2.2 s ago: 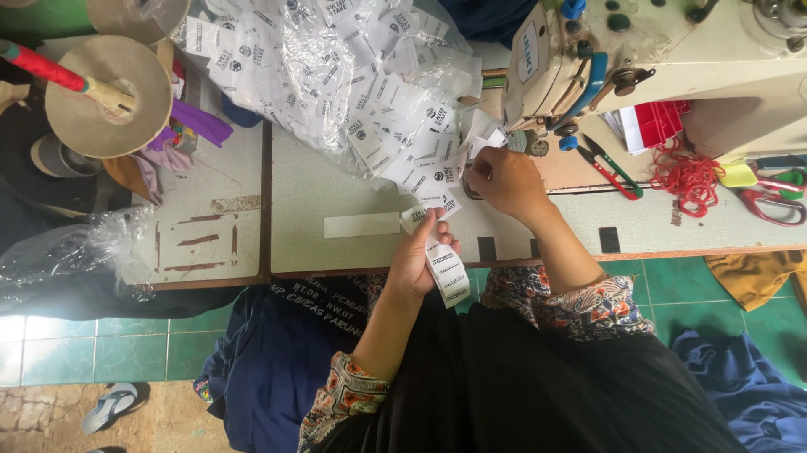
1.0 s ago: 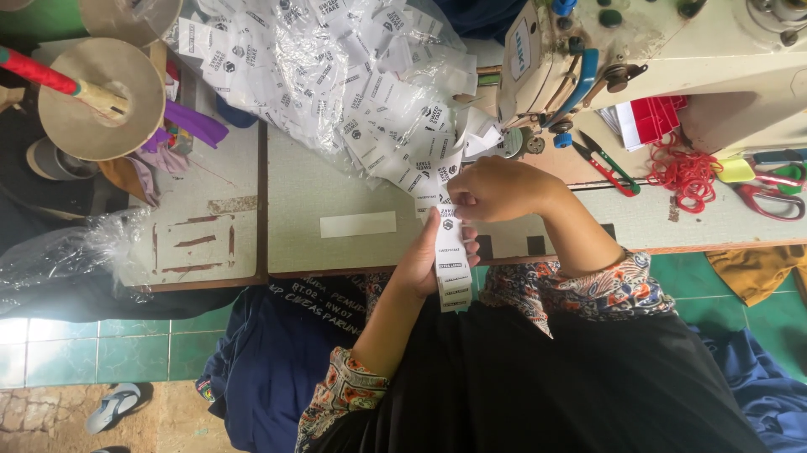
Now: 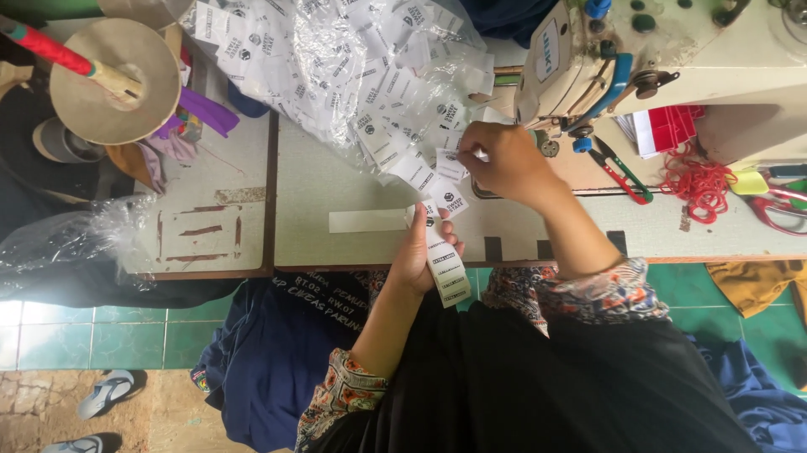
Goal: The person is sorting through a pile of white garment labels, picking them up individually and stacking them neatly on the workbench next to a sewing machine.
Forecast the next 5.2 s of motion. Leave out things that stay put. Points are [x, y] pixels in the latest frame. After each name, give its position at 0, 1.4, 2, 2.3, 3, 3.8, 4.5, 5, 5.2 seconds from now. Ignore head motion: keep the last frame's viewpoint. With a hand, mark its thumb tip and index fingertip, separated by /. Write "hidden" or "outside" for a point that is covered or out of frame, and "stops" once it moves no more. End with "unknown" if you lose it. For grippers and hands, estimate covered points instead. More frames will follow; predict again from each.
stack of white garment labels: [444, 262] [438, 257] [438, 258] [446, 258] [454, 262] [463, 276] [444, 259] [451, 258] [453, 259]
white printed label: [441, 191] [441, 191] [450, 189] [451, 211] [497, 283] [464, 256] hidden hidden hidden
white printed label: hidden [477, 166] [477, 166] [477, 166] [477, 166] [477, 166] [470, 196] [444, 236] [445, 239]
left hand: [420, 203]/[447, 215] [425, 204]/[435, 212] [422, 203]/[432, 211] [449, 211]/[445, 219] [430, 207]/[461, 218] [480, 244]/[481, 249] [425, 205]/[443, 215] [414, 189]/[461, 197] [420, 188]/[469, 195]
right hand: [462, 155]/[461, 152] [469, 197]/[474, 199] [474, 199]/[474, 196] [472, 225]/[465, 225] [493, 255]/[475, 264] [462, 222]/[454, 226] [480, 191]/[472, 193] [448, 217]/[446, 189] [450, 217]/[446, 191]

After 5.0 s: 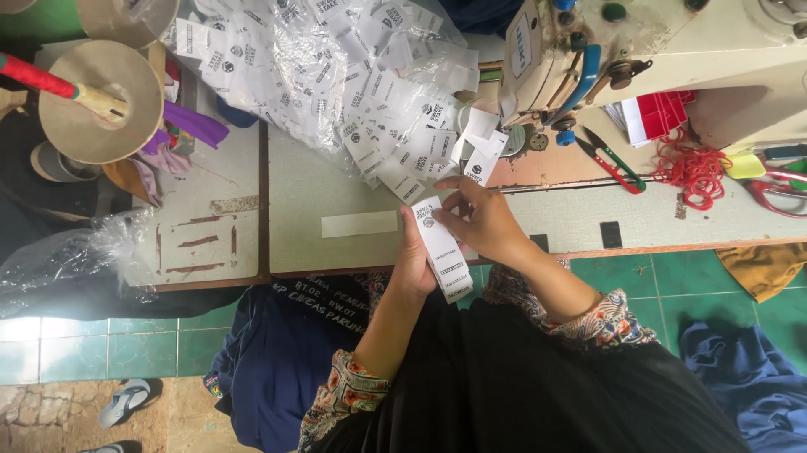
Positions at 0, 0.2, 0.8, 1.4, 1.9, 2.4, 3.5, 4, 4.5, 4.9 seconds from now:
white printed label: [484, 159] [484, 159] [481, 169] [468, 243] [449, 249] hidden hidden hidden hidden hidden
white printed label: hidden hidden hidden hidden [483, 143] [473, 146] [468, 156] [446, 238] hidden hidden
left hand: [403, 190]/[453, 195] [409, 188]/[460, 193] [422, 205]/[447, 212] [423, 204]/[447, 212] [436, 204]/[460, 213] [453, 221]/[458, 222] [440, 211]/[450, 215] [434, 206]/[455, 203] [434, 210]/[447, 215] [432, 217]/[436, 217]
right hand: [439, 217]/[436, 188] [442, 216]/[437, 190] [491, 175]/[478, 169] [472, 213]/[463, 221] [439, 214]/[432, 212] [461, 160]/[455, 150] [461, 169]/[465, 169] [455, 251]/[453, 256] [447, 210]/[445, 206] [431, 153]/[431, 128]

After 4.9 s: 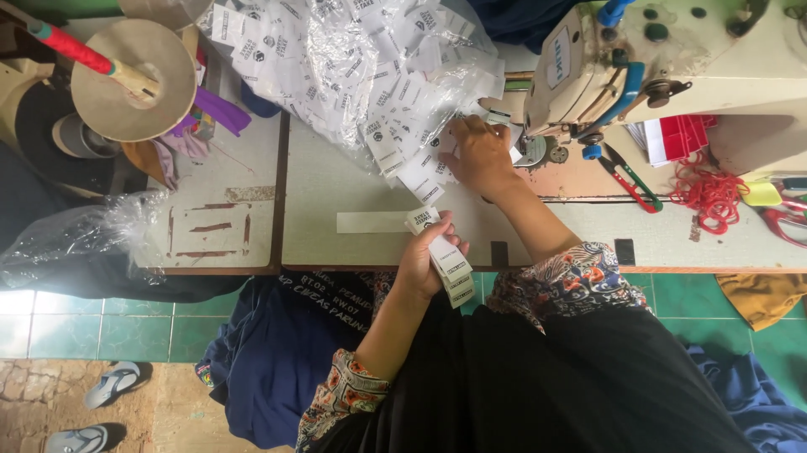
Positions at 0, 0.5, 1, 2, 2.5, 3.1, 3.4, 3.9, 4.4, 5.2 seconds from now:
stack of white garment labels: [446, 259] [450, 257] [460, 260] [468, 273] [463, 276] [458, 259] [458, 259] [456, 255] [451, 255] [473, 258]
white printed label: [421, 182] [421, 182] [421, 182] [421, 182] [418, 183] [446, 224] [453, 246] hidden hidden hidden
white printed label: hidden hidden hidden hidden hidden hidden hidden hidden [463, 151] [515, 207]
left hand: [446, 218]/[449, 219] [436, 209]/[449, 218] [456, 213]/[466, 214] [471, 225]/[478, 231] [464, 226]/[471, 232] [425, 204]/[462, 209] [448, 215]/[458, 206] [446, 214]/[456, 215] [448, 213]/[452, 213] [454, 199]/[482, 210]
right hand: [449, 156]/[451, 130] [462, 157]/[451, 143] [460, 236]/[453, 228] [503, 173]/[497, 163] [433, 200]/[434, 196] [476, 239]/[471, 248] [476, 266]/[474, 266] [450, 145]/[446, 134] [459, 154]/[458, 153] [543, 206]/[519, 216]

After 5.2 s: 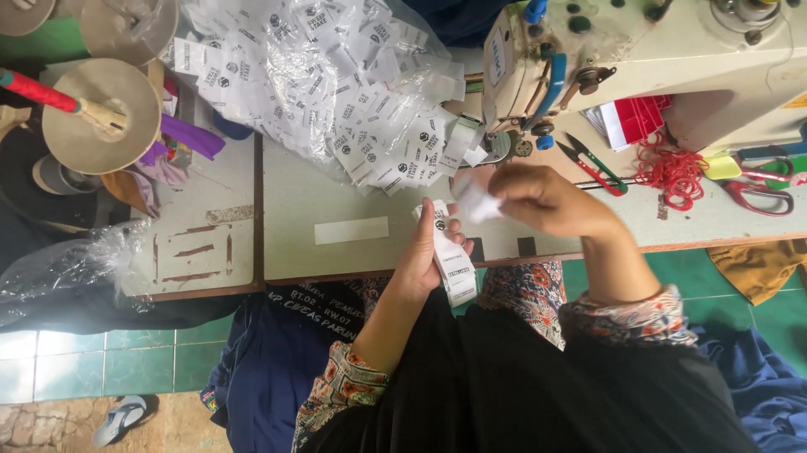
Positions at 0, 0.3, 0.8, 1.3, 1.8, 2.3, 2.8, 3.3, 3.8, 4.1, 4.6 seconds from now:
stack of white garment labels: [451, 257] [463, 272] [460, 266] [458, 268] [487, 251] [499, 238] [484, 236] [457, 236] [462, 259] stops
red rubber band: hidden hidden hidden hidden hidden [649, 167] [612, 175] [483, 208] [501, 195] [496, 194] [469, 227]
white printed label: [477, 201] [464, 255] [457, 246] hidden hidden hidden hidden hidden hidden hidden hidden
left hand: [426, 201]/[456, 209] [433, 205]/[484, 223] [472, 229]/[479, 223] [477, 235]/[473, 232] [502, 221]/[498, 216] [514, 214]/[512, 212] [496, 208]/[499, 205] [463, 211]/[471, 206] [472, 231]/[487, 229] [472, 231]/[488, 228] [488, 238]/[487, 236]
right hand: [504, 198]/[481, 209] [475, 224]/[440, 225] [446, 188]/[438, 186] [455, 221]/[429, 216] [500, 210]/[484, 185] [643, 176]/[651, 172] [618, 171]/[609, 161] [479, 212]/[478, 215] [503, 195]/[511, 165] [494, 198]/[501, 172] [471, 229]/[459, 227]

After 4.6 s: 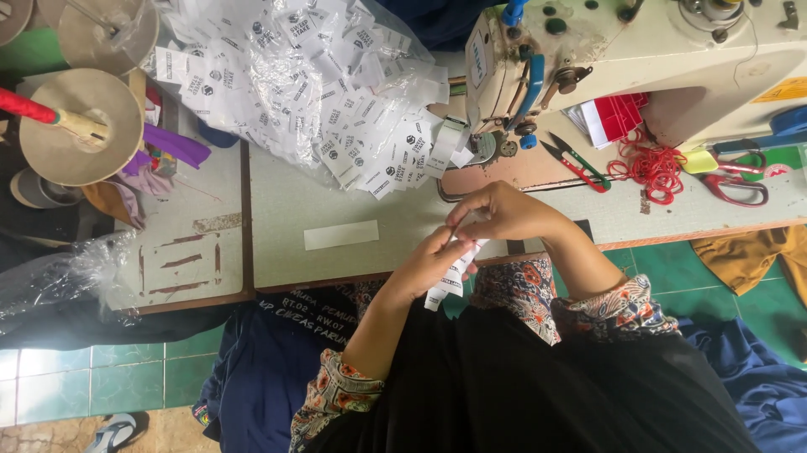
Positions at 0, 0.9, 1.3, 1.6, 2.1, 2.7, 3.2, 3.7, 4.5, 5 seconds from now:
stack of white garment labels: [451, 268] [446, 237] [439, 236] [431, 240] [417, 239] [419, 232] [421, 233] [408, 228] [422, 247] [409, 229]
red rubber band: [456, 230] [456, 202] [453, 208] [436, 214] [412, 215] [421, 218] [423, 214] [410, 212] [412, 222] [409, 210]
left hand: [476, 241]/[476, 239] [439, 214]/[450, 210] [429, 208]/[440, 203] [426, 214]/[441, 215] [437, 224]/[424, 208] [434, 226]/[429, 209] [432, 218]/[430, 213] [419, 214]/[414, 200] [447, 237]/[442, 224] [415, 218]/[418, 215]
right hand: [458, 232]/[446, 231] [454, 210]/[446, 205] [458, 213]/[457, 210] [431, 204]/[430, 166] [423, 215]/[415, 209] [440, 215]/[448, 212] [433, 207]/[439, 189] [435, 217]/[433, 215] [414, 217]/[412, 223] [420, 210]/[417, 209]

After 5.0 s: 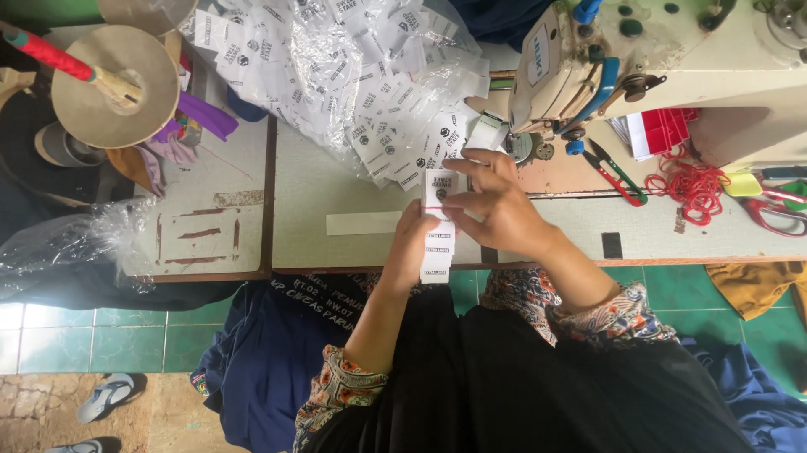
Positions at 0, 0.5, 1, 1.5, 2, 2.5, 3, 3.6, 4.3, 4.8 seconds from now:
stack of white garment labels: [438, 226] [426, 216] [373, 195] [304, 195] [302, 204] stops
clear plastic bag of white labels: [342, 73] [342, 73] [342, 73] [342, 73] [342, 73] [342, 47] [336, 44] [329, 41] [345, 42] [353, 61]
red rubber band: [439, 208] [428, 200] [370, 181] [302, 187] stops
left hand: [443, 215]/[444, 212] [425, 190]/[437, 198] [375, 200]/[358, 190] [323, 212]/[291, 198] [353, 201]/[340, 182] [403, 196]/[394, 170] [415, 195]/[392, 165] [432, 195]/[400, 168] [364, 60]/[335, 49] [435, 168]/[425, 127]
right hand: [450, 208]/[447, 207] [448, 199]/[447, 198] [372, 166]/[378, 140] [308, 170]/[302, 155] [407, 166]/[403, 151] [367, 148]/[362, 102] [366, 108]/[353, 62] [356, 66]/[340, 35] [448, 101]/[461, 74] [456, 179]/[461, 149]

